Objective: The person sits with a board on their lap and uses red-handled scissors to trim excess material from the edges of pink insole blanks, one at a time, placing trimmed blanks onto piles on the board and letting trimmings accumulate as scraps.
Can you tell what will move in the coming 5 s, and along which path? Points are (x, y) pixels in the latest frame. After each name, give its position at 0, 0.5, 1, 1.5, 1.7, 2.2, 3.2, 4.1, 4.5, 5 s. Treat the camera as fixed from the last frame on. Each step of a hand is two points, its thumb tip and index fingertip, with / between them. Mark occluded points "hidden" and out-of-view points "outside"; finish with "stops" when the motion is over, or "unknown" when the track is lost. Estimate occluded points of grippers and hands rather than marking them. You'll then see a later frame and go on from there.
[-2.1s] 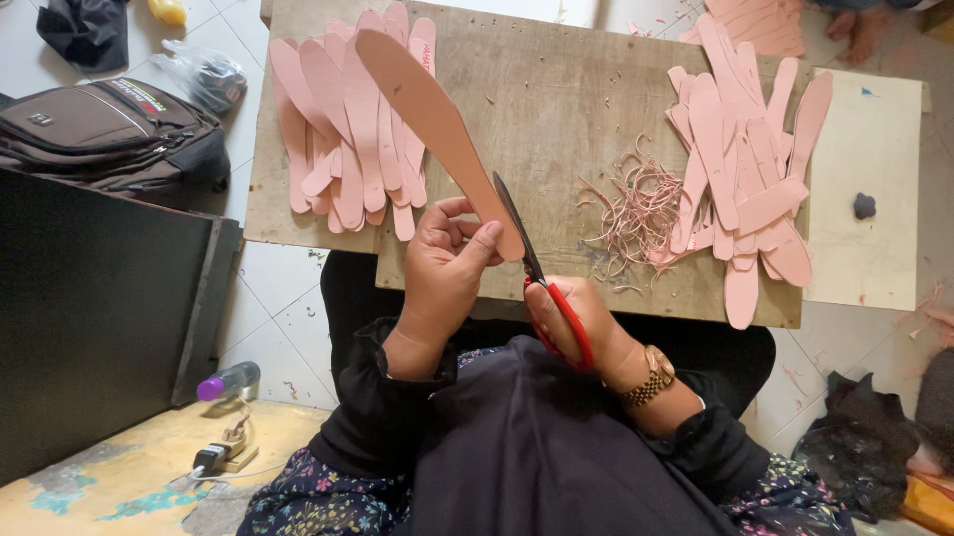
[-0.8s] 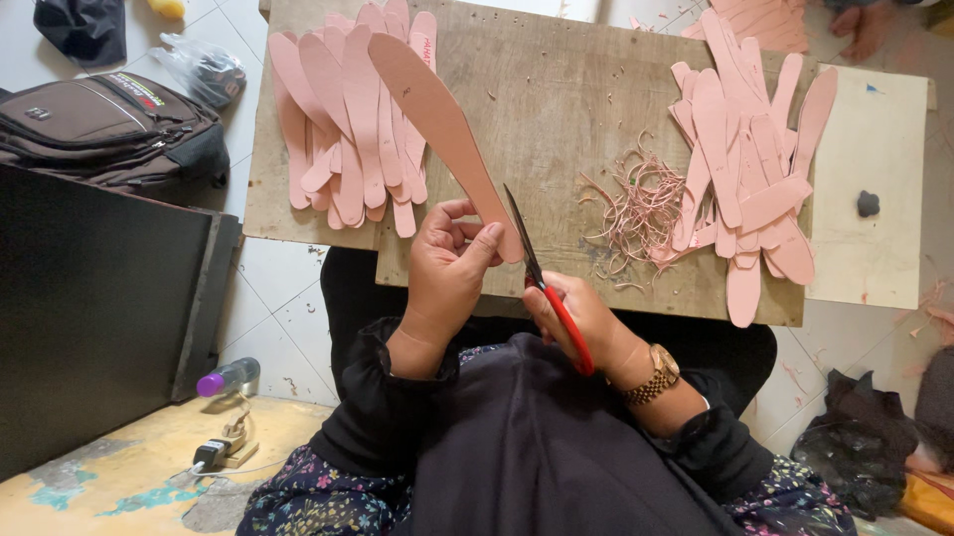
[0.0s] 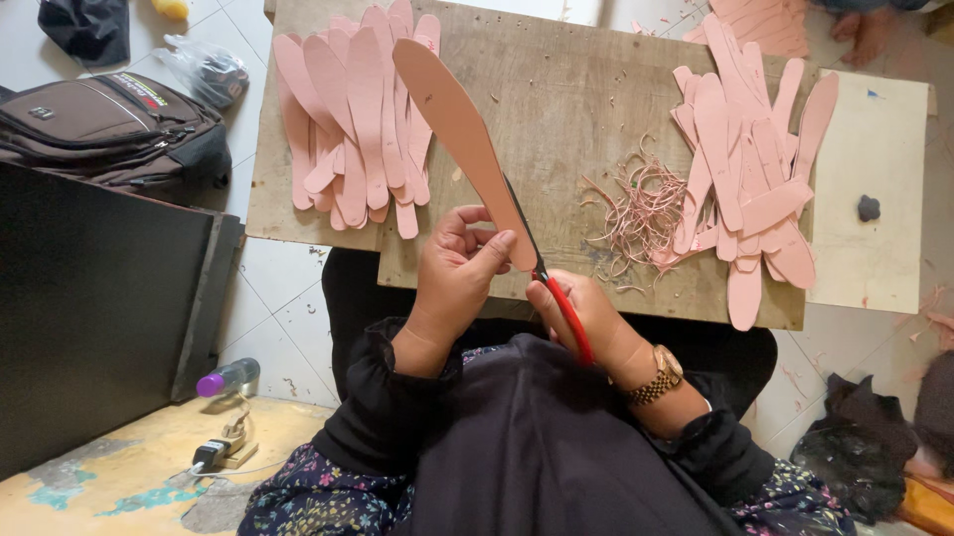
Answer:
red-handled scissors: (543, 277) (542, 283) (542, 281) (569, 260) (548, 278) (557, 262) (624, 240) (532, 257) (525, 253) (520, 252)
pink insole blank: (465, 146) (470, 152) (459, 157) (487, 173) (458, 216) (495, 229) (494, 254) (534, 295) (533, 295) (525, 293)
left hand: (507, 235)/(498, 215) (502, 236)/(494, 222) (501, 236)/(490, 225) (515, 244)/(512, 241) (459, 208)/(466, 208) (498, 233)/(502, 223) (455, 209)/(463, 214) (507, 243)/(508, 245) (504, 242)/(506, 241) (499, 239)/(504, 242)
right hand: (529, 285)/(540, 309) (528, 300)/(532, 308) (527, 287)/(544, 318) (541, 283)/(542, 283) (527, 306)/(534, 303) (539, 279)/(525, 296) (607, 254)/(582, 266) (525, 308)/(518, 304) (523, 307)/(514, 310) (518, 309)/(510, 312)

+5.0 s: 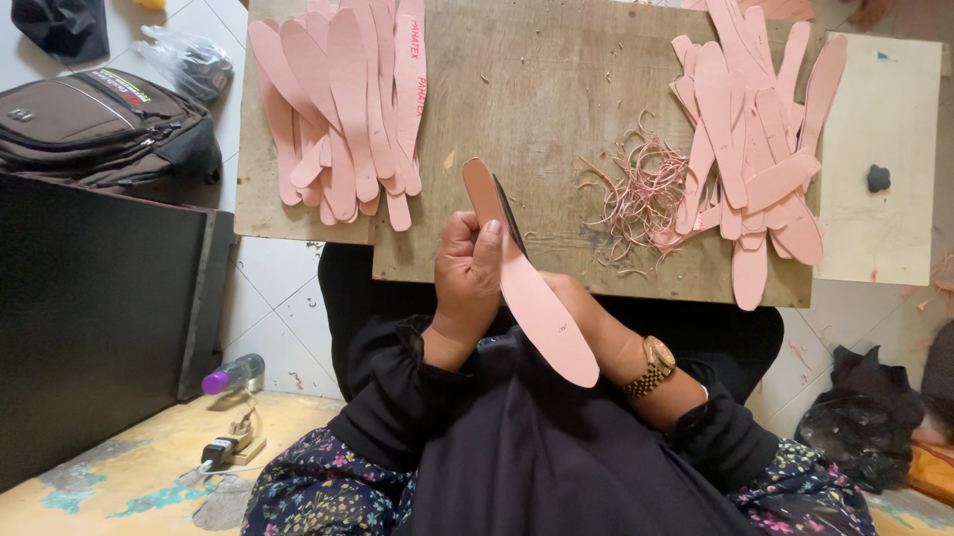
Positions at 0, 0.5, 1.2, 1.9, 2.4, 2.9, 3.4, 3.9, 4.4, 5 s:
red-handled scissors: (519, 238) (516, 237) (520, 237) (521, 238) (514, 233) (520, 233) (514, 229) (563, 229) (533, 261) (539, 261)
pink insole blank: (525, 281) (521, 280) (533, 290) (540, 297) (534, 294) (541, 298) (534, 294) (531, 268) (457, 236) (509, 221)
left hand: (496, 227)/(501, 230) (494, 226)/(499, 230) (497, 231)/(513, 240) (490, 221)/(504, 235) (481, 217)/(492, 239) (490, 220)/(505, 238) (486, 217)/(497, 238) (477, 212)/(494, 221) (447, 166)/(467, 168) (509, 221)/(512, 216)
right hand: (519, 297)/(511, 300) (515, 291)/(507, 297) (523, 291)/(513, 295) (523, 297)/(517, 304) (519, 305)/(523, 312) (516, 297)/(510, 304) (511, 307)/(519, 315) (548, 243)/(538, 262) (505, 288)/(517, 279) (525, 285)/(518, 277)

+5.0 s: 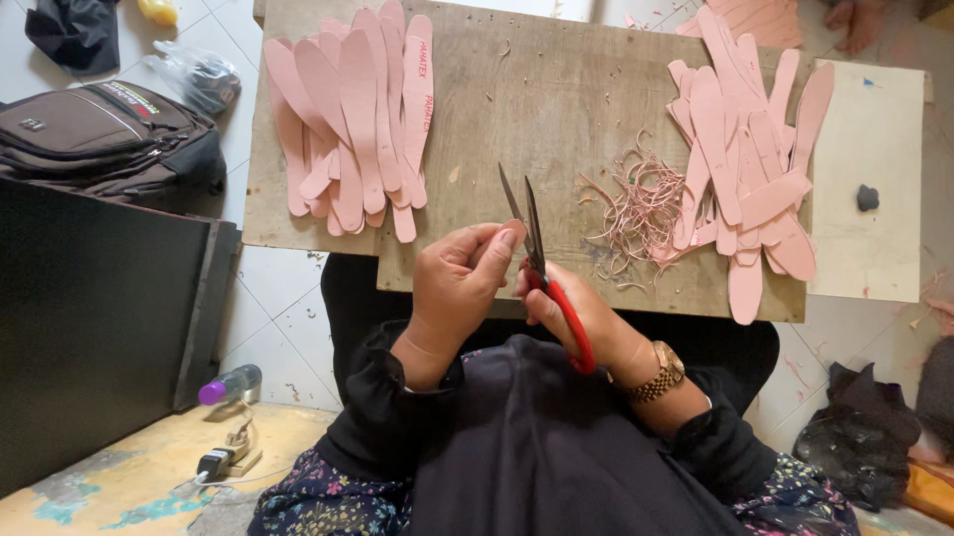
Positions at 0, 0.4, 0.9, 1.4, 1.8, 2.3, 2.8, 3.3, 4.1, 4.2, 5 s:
red-handled scissors: (540, 274) (541, 270) (542, 272) (574, 251) (613, 239) (573, 251) (559, 252) (566, 246) (530, 292) stops
pink insole blank: (511, 234) (516, 234) (515, 237) (444, 280) (487, 152) (513, 154) (503, 146) (430, 129) (463, 165) (463, 169) (450, 173)
left hand: (511, 234)/(514, 229) (515, 236)/(518, 228) (513, 237)/(517, 232) (532, 291)/(531, 207) (517, 244)/(473, 185) (515, 246)/(516, 227) (502, 232)/(499, 207) (444, 210)/(439, 191) (489, 240)/(481, 224) (487, 239)/(479, 226) unknown
right hand: (526, 296)/(518, 289) (528, 289)/(525, 295) (533, 287)/(533, 303) (542, 287)/(539, 291) (561, 259)/(552, 258) (525, 280)/(518, 286) (527, 281)/(521, 287) (534, 272)/(525, 293) (509, 323)/(514, 313) (510, 326)/(516, 318) (520, 324)/(525, 321)

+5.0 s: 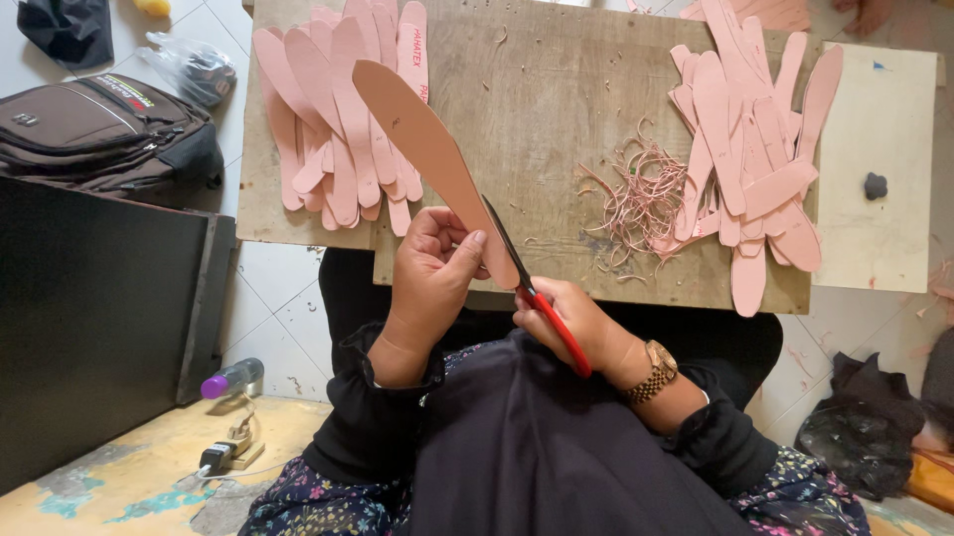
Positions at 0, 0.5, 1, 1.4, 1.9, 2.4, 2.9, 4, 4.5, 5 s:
pink insole blank: (447, 165) (439, 167) (441, 168) (450, 183) (449, 185) (434, 197) (463, 215) (470, 229) (467, 228) (479, 242)

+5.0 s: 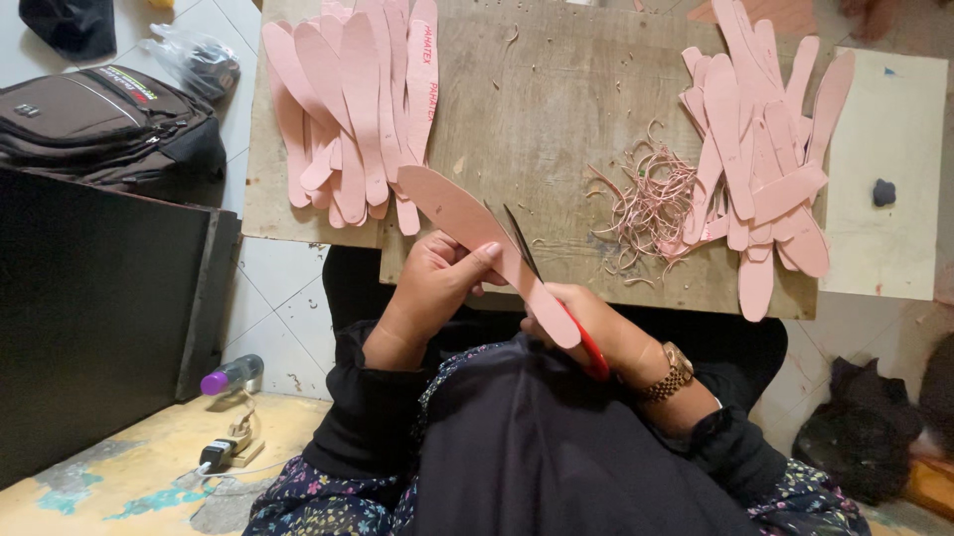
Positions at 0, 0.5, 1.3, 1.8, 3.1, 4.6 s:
red-handled scissors: (549, 292) (545, 283) (549, 283) (545, 283) (623, 229) (668, 221)
pink insole blank: (486, 243) (482, 237) (495, 249) (494, 256) (459, 214) (413, 122)
pile of pink trimmings: (651, 203) (651, 203) (651, 203) (651, 203) (651, 203) (667, 184)
left hand: (492, 248)/(500, 251) (489, 243)/(493, 242) (502, 251)/(506, 254) (504, 257)/(508, 259) (451, 227)/(432, 190) (629, 200)/(606, 129)
right hand: (527, 328)/(534, 324) (533, 317)/(534, 321) (534, 313)/(533, 316) (532, 316)/(528, 312) (596, 237)/(598, 265) (633, 228)/(618, 241)

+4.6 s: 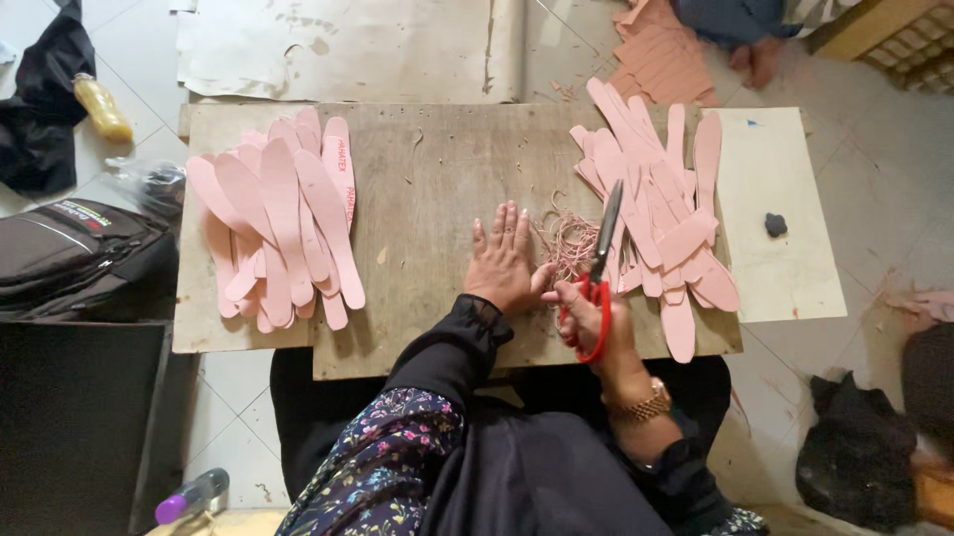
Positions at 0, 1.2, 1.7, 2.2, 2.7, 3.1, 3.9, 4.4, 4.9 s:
red-handled scissors: (595, 275) (669, 245) (630, 257) (624, 262) (559, 239) (516, 311) (507, 316) stops
pink insole blank: (623, 191) (628, 182) (542, 194) (524, 197) (421, 155) (360, 174) (355, 197) (364, 199) (375, 187)
left hand: (559, 260)/(525, 200) (559, 258)/(548, 241) outside outside (476, 288)/(479, 270) (449, 266)/(452, 258) (465, 273)/(466, 270) stops
right hand: (564, 286)/(555, 300) (637, 251)/(652, 256) (586, 278)/(608, 278) (572, 290)/(597, 288) (505, 278)/(526, 276) (486, 340)/(491, 331) (495, 337)/(485, 342) (498, 333)/(490, 346) (497, 337)/(496, 352)

